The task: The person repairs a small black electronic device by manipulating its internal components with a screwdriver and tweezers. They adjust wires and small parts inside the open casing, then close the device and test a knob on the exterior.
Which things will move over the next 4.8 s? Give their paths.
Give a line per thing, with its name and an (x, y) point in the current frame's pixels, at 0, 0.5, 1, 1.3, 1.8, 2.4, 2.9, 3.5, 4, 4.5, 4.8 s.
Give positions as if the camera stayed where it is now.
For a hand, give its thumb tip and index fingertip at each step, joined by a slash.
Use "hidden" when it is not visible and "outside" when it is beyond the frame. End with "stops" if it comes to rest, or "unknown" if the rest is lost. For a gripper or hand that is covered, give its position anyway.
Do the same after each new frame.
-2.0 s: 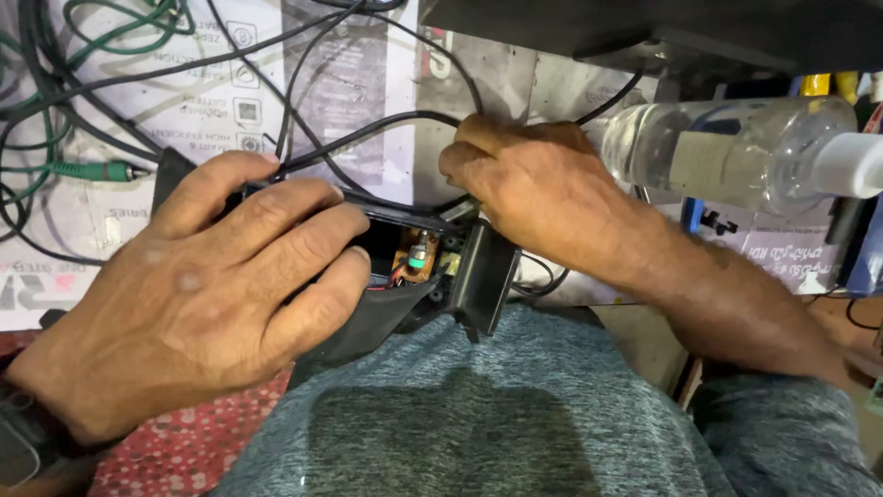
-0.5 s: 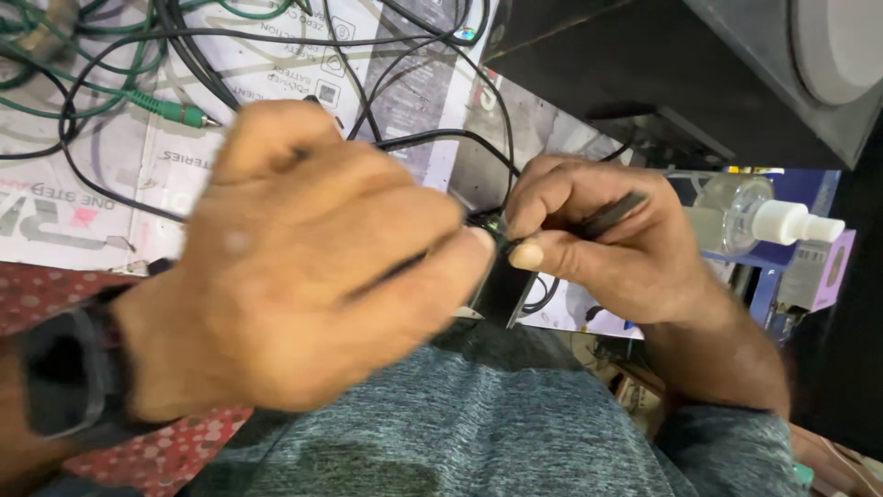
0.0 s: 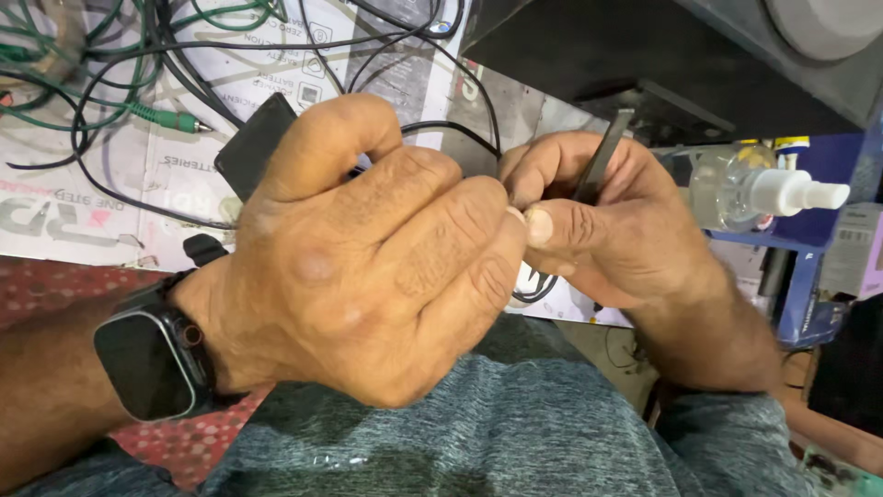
small black speaker with open casing: (352, 207) (352, 207) (352, 207) (352, 207) (352, 207) (352, 207) (352, 207) (352, 207) (350, 189) (348, 206) (354, 199)
green screwdriver: hidden hidden (576, 224) (584, 230) (698, 281) (783, 269) (575, 328) (487, 164) (393, 160) (391, 150) (385, 166)
metal tweezers: (593, 173) (738, 208) (585, 244) (559, 229) stops
left hand: (475, 216)/(497, 212) (487, 243)/(492, 208) (469, 199)/(477, 186) (449, 196)/(464, 177) (532, 326)/(540, 315) (784, 49)/(758, 45) unknown
right hand: (542, 222)/(532, 217) (635, 252)/(586, 263) (551, 260)/(552, 239) (594, 250)/(599, 222) (690, 292)/(728, 283) (805, 290)/(824, 278) (580, 330)/(604, 328) (485, 175)/(499, 149) (399, 186)/(405, 158) (404, 173)/(415, 154) (388, 183)/(410, 165)

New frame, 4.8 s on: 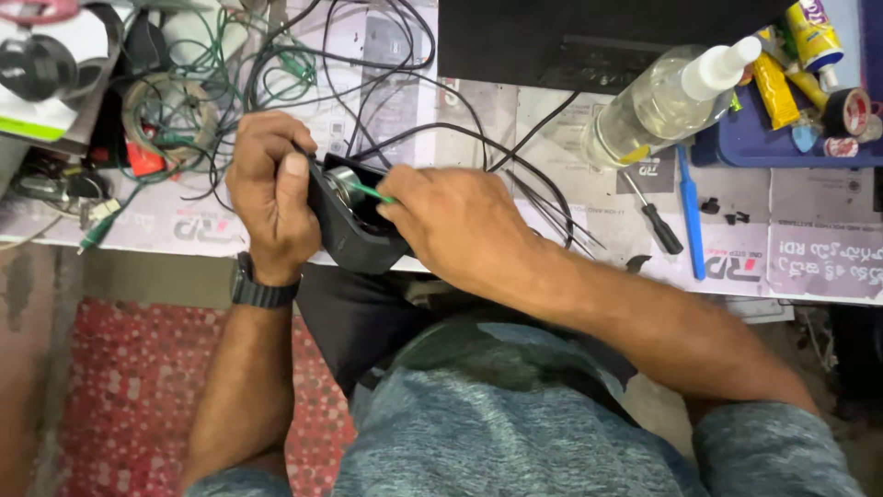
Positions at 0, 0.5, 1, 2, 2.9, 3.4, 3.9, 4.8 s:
small black speaker with open casing: (359, 215) (356, 209) (362, 206) (370, 217) (361, 215) (364, 215) (364, 214) (380, 241)
green screwdriver: (386, 199) (381, 180) (396, 176) (394, 176) (397, 192) (390, 172) (402, 196) (473, 192)
left hand: (298, 152)/(297, 160) (299, 145)/(298, 154) (296, 136)/(294, 150) (304, 135)/(299, 153) (302, 131)/(297, 147) (307, 132)/(302, 149) (305, 130)/(300, 147) (348, 180)/(355, 185)
right hand: (389, 208)/(400, 193) (381, 198)/(389, 181) (396, 199)/(402, 186) (381, 184)/(386, 172) (381, 198)/(387, 179) (377, 189)/(390, 179) (395, 209)/(401, 195) (485, 207)/(491, 186)

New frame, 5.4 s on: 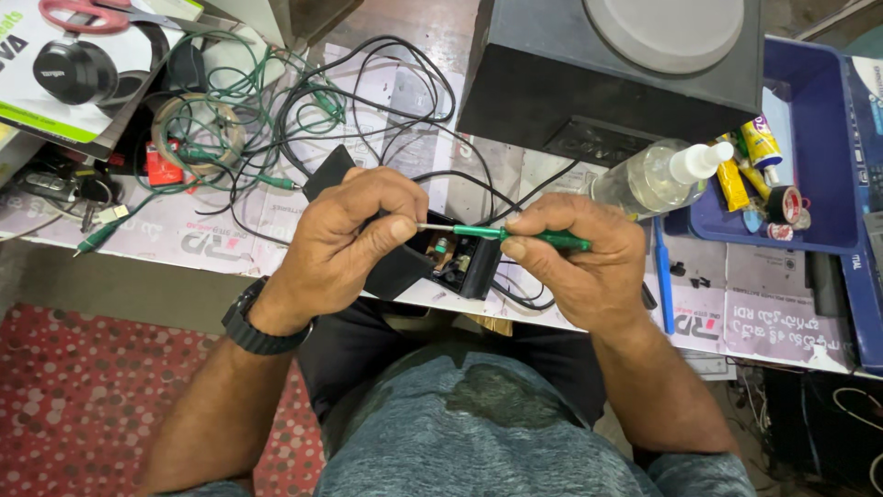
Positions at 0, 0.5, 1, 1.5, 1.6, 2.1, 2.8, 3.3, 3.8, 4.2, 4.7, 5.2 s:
green screwdriver: (504, 235) (509, 224) (520, 208) (559, 283) (584, 279) (585, 266) (349, 325) (239, 242) (230, 259) (219, 258) (225, 261) (230, 260)
metal tweezers: hidden hidden (534, 280) (534, 280) (534, 280) (534, 280) (554, 283) (566, 284) (522, 311) (538, 304) (458, 295) (461, 292)
left hand: (414, 225)/(407, 227) (427, 203)/(417, 207) (370, 183)/(355, 185) (379, 338)/(370, 252) (379, 336)/(409, 269) (326, 310)/(382, 244) (435, 284)/(392, 235) (291, 237)/(295, 229) (263, 243)/(269, 229) (261, 235)/(264, 226) (263, 237)/(262, 220) (270, 234)/(273, 214)
right hand: (510, 245)/(517, 229) (517, 238)/(525, 223) (530, 228)/(541, 210) (560, 279)/(559, 256) (592, 274)/(581, 252) (643, 243)/(612, 234) (534, 293)/(528, 247) (579, 303)/(568, 272) (512, 323)/(522, 296) (501, 311)/(509, 281) (435, 291)/(451, 274) (435, 288)/(452, 272)

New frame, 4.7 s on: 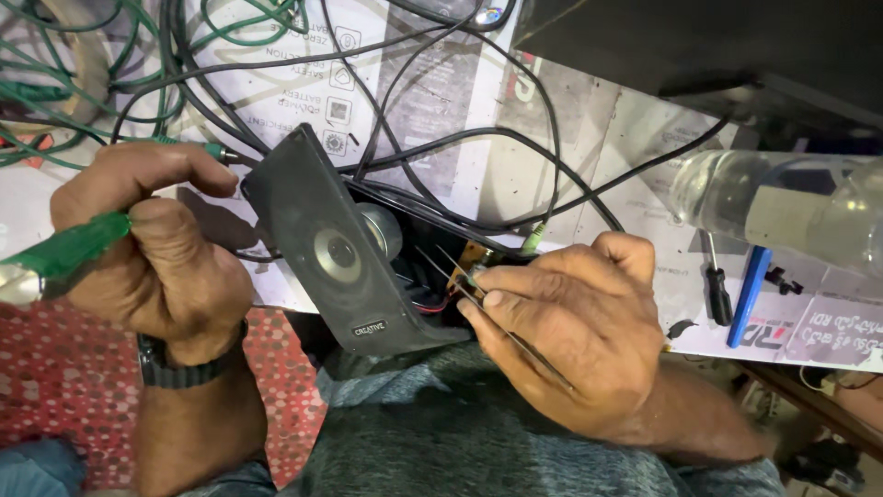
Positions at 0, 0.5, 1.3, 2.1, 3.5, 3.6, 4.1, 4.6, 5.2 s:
green screwdriver: (103, 232) (109, 240) (120, 220) (474, 225) (601, 261) stops
metal tweezers: (497, 320) (499, 305) (479, 271) (875, 489) (821, 389) (862, 430) (762, 381) (701, 320) (561, 301)
left hand: (158, 215)/(158, 158) (168, 219)/(177, 152) (176, 210)/(194, 152) (467, 270)/(445, 265) (682, 354)/(719, 363) (661, 348)/(685, 364) (591, 384)/(586, 377) (540, 346)/(524, 342) (482, 228)/(512, 176)
right hand: (462, 307)/(495, 301) (460, 294)/(492, 286) (468, 279)/(500, 286) (823, 454)/outside (788, 392)/(856, 401) (826, 425)/outside (717, 366)/(718, 340) (587, 301)/(592, 278) (533, 312)/(524, 295)

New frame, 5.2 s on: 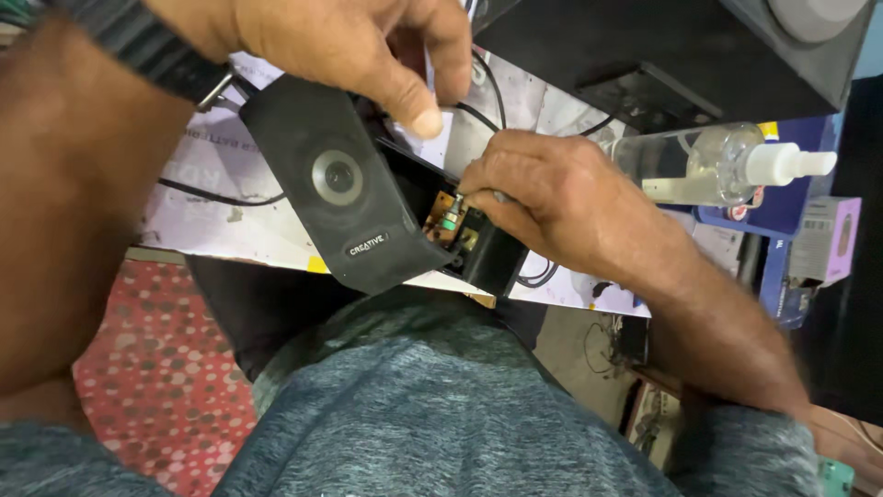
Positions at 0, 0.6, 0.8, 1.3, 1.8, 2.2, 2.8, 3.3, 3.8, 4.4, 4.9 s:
small black speaker with open casing: (384, 196) (392, 187) (381, 193) (433, 192) (450, 191) (436, 186) (449, 189) (442, 194) (442, 199) stops
metal tweezers: (499, 197) (512, 214) (575, 270) hidden hidden hidden hidden hidden hidden (501, 225) (495, 223)
left hand: (433, 130)/(456, 94) (433, 158)/(437, 156) (420, 176)/(423, 162) (430, 169)/(422, 160) (451, 170)/(441, 158) (453, 179)/(444, 164) (452, 181)/(464, 158) (470, 172)/(467, 158) (455, 182)/(472, 153) (452, 177)/(461, 155) (453, 178)/(460, 161)
right hand: (477, 211)/(469, 190) (512, 198)/(485, 188) (530, 249)/(526, 231) (560, 211)/(557, 193) (572, 194)/(571, 183) (550, 200)/(544, 185) (527, 185)/(513, 172) (516, 181)/(509, 168) (507, 185)/(505, 183) (485, 192)/(484, 182) (485, 192)/(492, 181)

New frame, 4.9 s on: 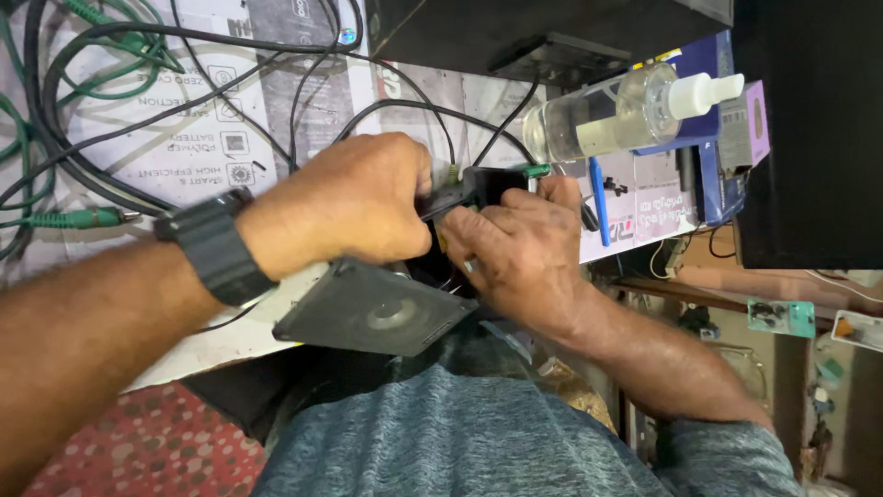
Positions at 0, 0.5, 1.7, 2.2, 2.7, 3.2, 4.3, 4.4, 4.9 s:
small black speaker with open casing: (411, 266) (419, 267) (425, 269) (429, 268) (430, 268) (433, 272) (432, 277) (433, 278) (424, 278)
metal tweezers: (468, 262) (483, 263) (484, 262) (483, 259) (489, 255) (485, 260) hidden hidden hidden
left hand: (409, 231)/(408, 206) (413, 236)/(398, 217) (417, 240)/(399, 217) (417, 240)/(400, 217) (415, 241)/(399, 218) (417, 244)/(400, 222) (412, 251)/(397, 236) (414, 250)/(399, 234) (418, 240)/(408, 218)
right hand: (446, 232)/(451, 223) (456, 234)/(463, 227) (461, 229)/(468, 234) (467, 241)/(469, 243) (467, 234)/(467, 235) (467, 237)/(473, 238) (477, 261)/(462, 227) (475, 260)/(466, 232) (470, 256)/(456, 229)

